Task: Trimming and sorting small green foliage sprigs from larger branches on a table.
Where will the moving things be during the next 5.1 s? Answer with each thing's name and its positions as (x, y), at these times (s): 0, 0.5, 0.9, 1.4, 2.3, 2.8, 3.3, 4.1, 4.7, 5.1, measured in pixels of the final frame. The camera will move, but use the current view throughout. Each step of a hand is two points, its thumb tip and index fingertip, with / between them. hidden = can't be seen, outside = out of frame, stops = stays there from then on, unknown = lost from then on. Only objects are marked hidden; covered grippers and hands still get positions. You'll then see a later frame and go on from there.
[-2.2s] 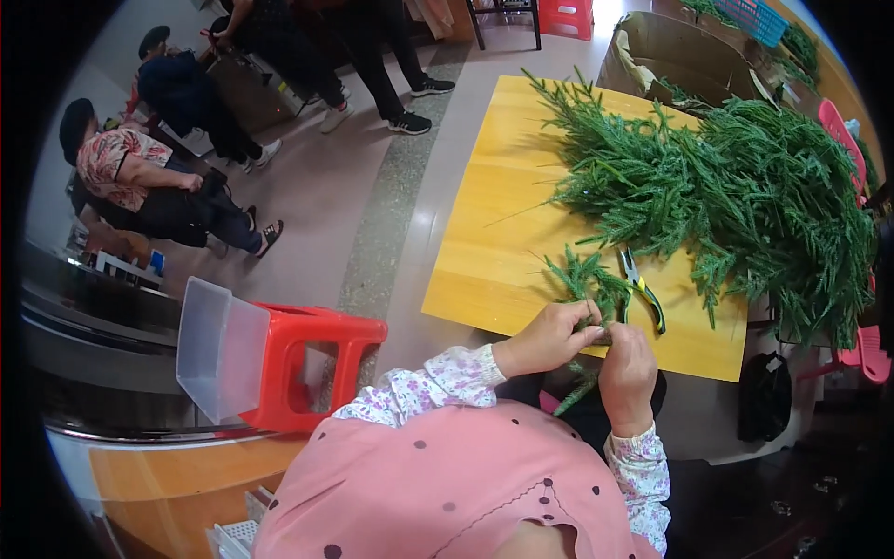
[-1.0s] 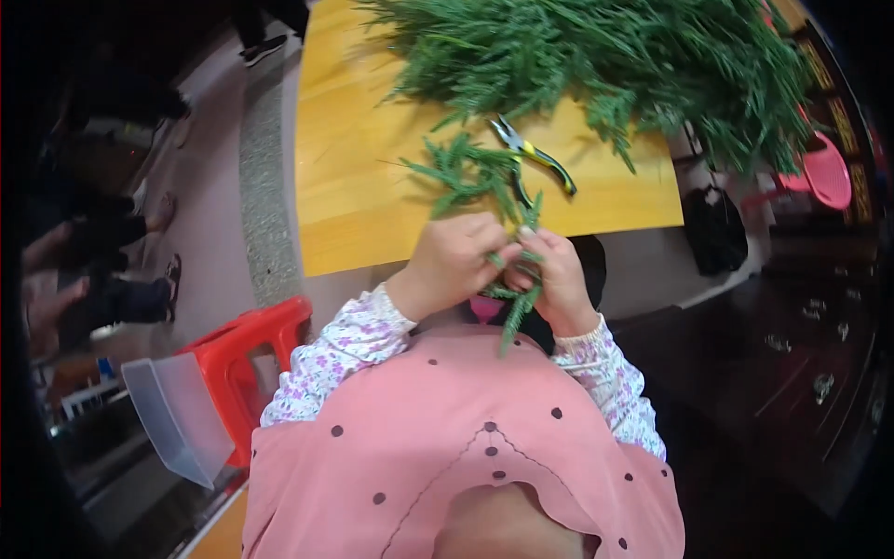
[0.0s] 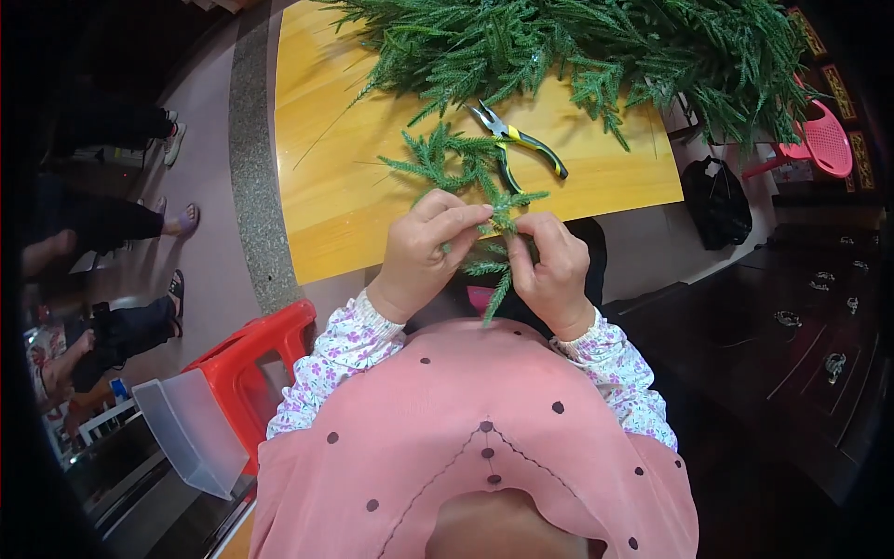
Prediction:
green wired fir sprig: (496, 245) (491, 268) (489, 262) (491, 278) (455, 178) (424, 185) (424, 185) hidden hidden hidden
green wired fir sprig: hidden hidden hidden hidden hidden (543, 62) (601, 99) (352, 215) (487, 132) (406, 168)
left hand: (470, 225)/(485, 210) (476, 252)/(487, 241) (475, 238)/(493, 236) (491, 252)/(488, 263) (436, 175)/(429, 166) (382, 171)/(372, 144) (328, 185)/(296, 155) (356, 219)/(356, 201) (397, 127)/(441, 108) (409, 145)/(410, 114)
right hand: (512, 233)/(518, 227) (511, 232)/(506, 224) (523, 243)/(511, 226) (522, 260)/(516, 247) (497, 162)/(494, 151) (530, 72)/(526, 48) (599, 118)/(600, 84) (504, 174)/(480, 156) (621, 209)/(593, 177) (505, 231)/(485, 218)

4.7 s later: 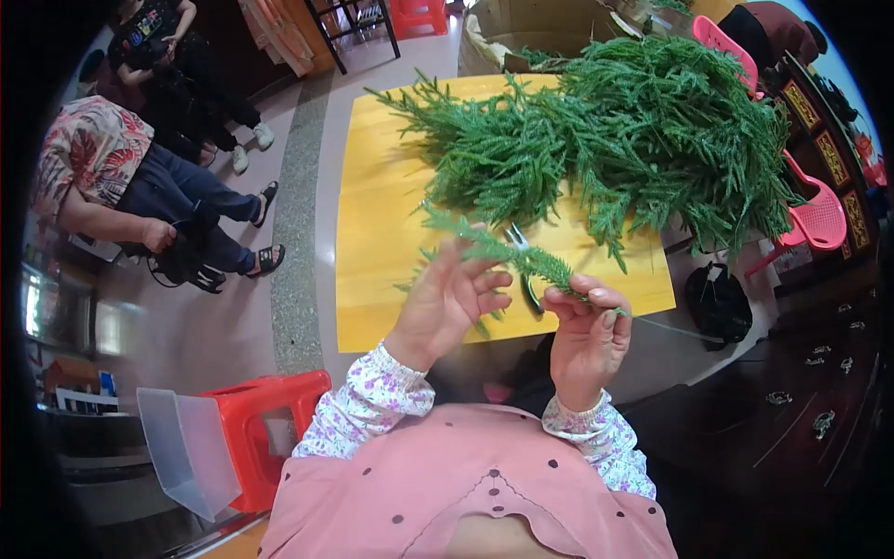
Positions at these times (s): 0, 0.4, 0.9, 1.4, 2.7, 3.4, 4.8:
green wired fir sprig: (517, 257) (453, 275) (451, 282) (468, 306) (481, 339) (487, 369) (509, 382)
left hand: (454, 244)/(484, 233) (457, 258)/(459, 232) (451, 282)/(451, 270) (450, 292)/(456, 276) (484, 292)/(482, 316) (494, 329)/(482, 345) (513, 343)/(501, 346)
right hand: (607, 316)/(589, 293) (522, 331)/(508, 320) (516, 302)/(505, 286) (499, 302)/(491, 289) (507, 312)/(502, 301) (501, 361)/(515, 346) (523, 331)/(533, 344)

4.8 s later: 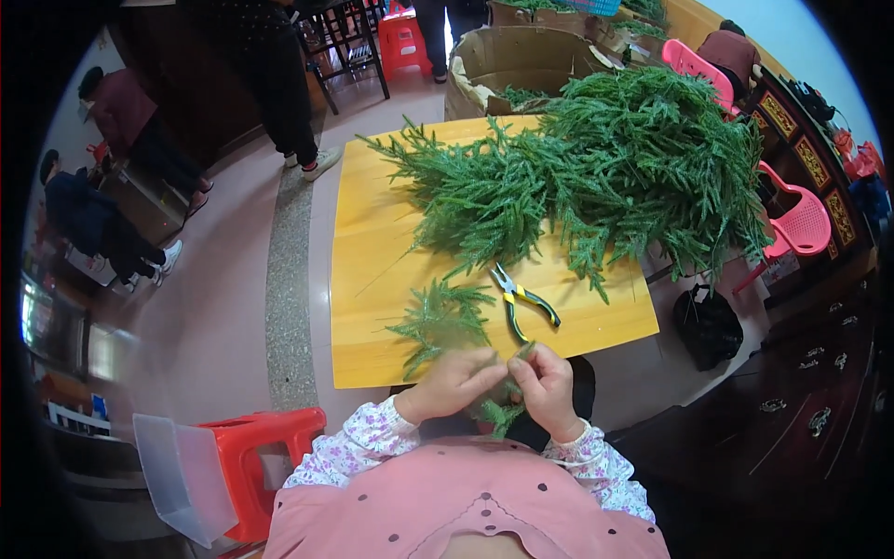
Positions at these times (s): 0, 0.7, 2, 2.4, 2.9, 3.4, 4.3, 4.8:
green wired fir sprig: (499, 405) (493, 361) (489, 360) (490, 360) (488, 365) (489, 372) (499, 395) (493, 387)
left hand: (501, 369)/(491, 372) (484, 329)/(480, 344) (481, 337)/(476, 333) (481, 338)/(477, 333) (486, 338)/(480, 339) (487, 347)/(483, 349) (497, 367)/(502, 360) (491, 356)/(494, 351)
right hand: (510, 357)/(520, 369) (517, 350)/(524, 336) (508, 352)/(512, 337) (519, 350)/(515, 338) (517, 352)/(511, 336) (511, 350)/(504, 337) (508, 382)/(499, 384) (508, 368)/(508, 359)

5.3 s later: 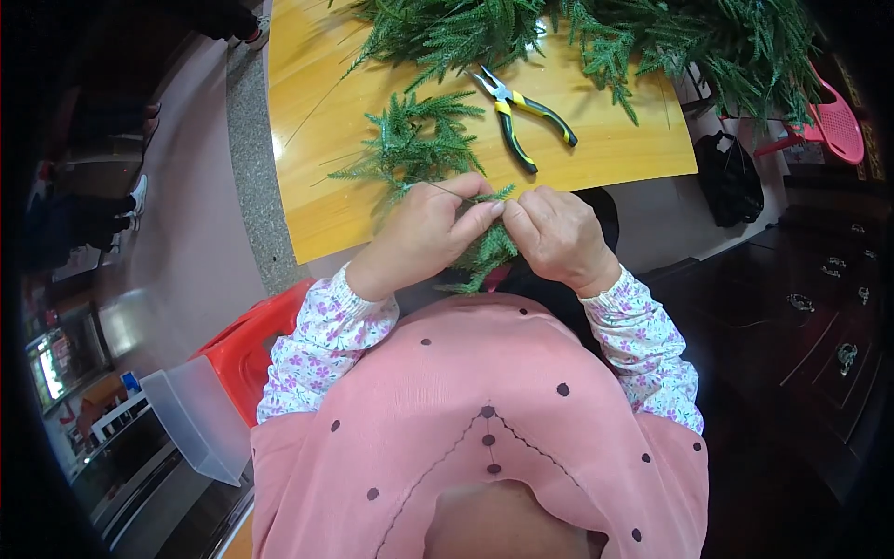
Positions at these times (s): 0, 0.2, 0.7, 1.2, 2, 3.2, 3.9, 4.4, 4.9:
green wired fir sprig: (489, 247) (490, 244) (501, 238) (489, 228) (482, 254) (488, 229) (407, 137) (401, 128) (393, 129)
green wired fir sprig: (606, 55) (606, 55) (606, 55) (606, 55) (606, 55) (606, 55) (606, 55) (606, 55) (590, 28)
left hand: (492, 204)/(481, 210) (496, 197)/(476, 211) (502, 212)/(480, 208) (493, 191)/(478, 188) (475, 226)/(486, 208) (481, 194)/(482, 201) (372, 137)/(333, 109) (417, 170)/(401, 119) (437, 205)/(423, 165)
right hand: (515, 218)/(514, 208) (517, 215)/(518, 208) (517, 191)/(504, 233) (507, 216)/(514, 210) (515, 226)/(509, 201) (523, 201)/(514, 185) (423, 114)/(430, 111) (512, 72)/(513, 49) (554, 3)/outside

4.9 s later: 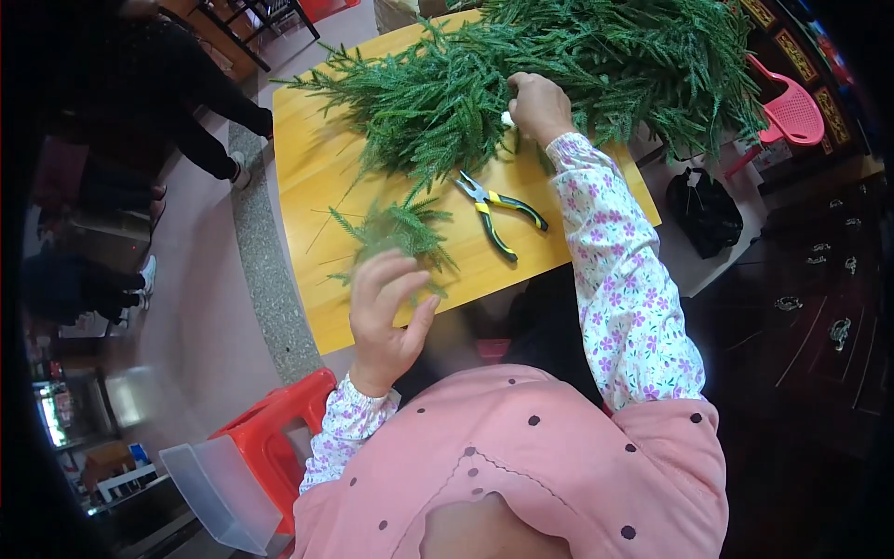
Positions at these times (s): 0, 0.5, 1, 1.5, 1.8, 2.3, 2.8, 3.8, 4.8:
green wired fir sprig: (548, 112) (496, 219) (466, 279) (482, 274) (477, 278) (469, 310) (473, 328) (481, 337) (489, 304)
left hand: (436, 297)/(421, 266) (476, 252)/(486, 245) (459, 244)/(455, 229) (464, 271)/(458, 251) (445, 277)/(455, 257) (467, 282)/(463, 292) (468, 280)/(467, 302) (479, 286)/(472, 316) (479, 280)/(464, 288)
right hand: (514, 94)/(519, 80) (526, 263)/(537, 255) (510, 338)/(505, 333) (514, 246)/(495, 246) (499, 258)/(484, 260) (486, 298)/(488, 293) (483, 296)/(482, 282) (497, 312)/(494, 309) (491, 291)/(494, 285)

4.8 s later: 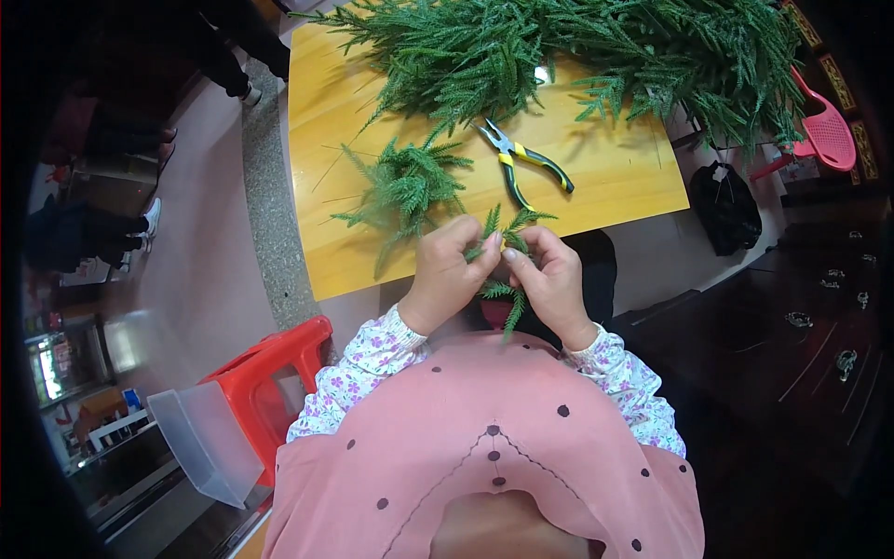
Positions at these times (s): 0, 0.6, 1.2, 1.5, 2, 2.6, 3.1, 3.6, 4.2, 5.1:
green wired fir sprig: (504, 266) (508, 274) (484, 309) (482, 305) (489, 303) (428, 174) (411, 189) (411, 189) hidden hidden
green wired fir sprig: hidden hidden hidden hidden hidden hidden (467, 49) (444, 47) (485, 113) (467, 235)
left hand: (495, 238)/(479, 246) (487, 249)/(501, 232) (480, 283)/(488, 269) (471, 280)/(486, 285) (484, 263)/(488, 265) (427, 191)/(423, 177) (374, 193)/(345, 163) (445, 307)/(433, 300) (444, 208)/(439, 179) (414, 205)/(411, 200)
right hand: (507, 252)/(510, 247) (518, 257)/(530, 245) (506, 285)/(502, 279) (505, 286)/(494, 272) (511, 270)/(501, 255) (465, 129)/(464, 116) (499, 26)/(489, 27) (481, 25)/(478, 23) (414, 197)/(384, 168) (592, 250)/(599, 233)

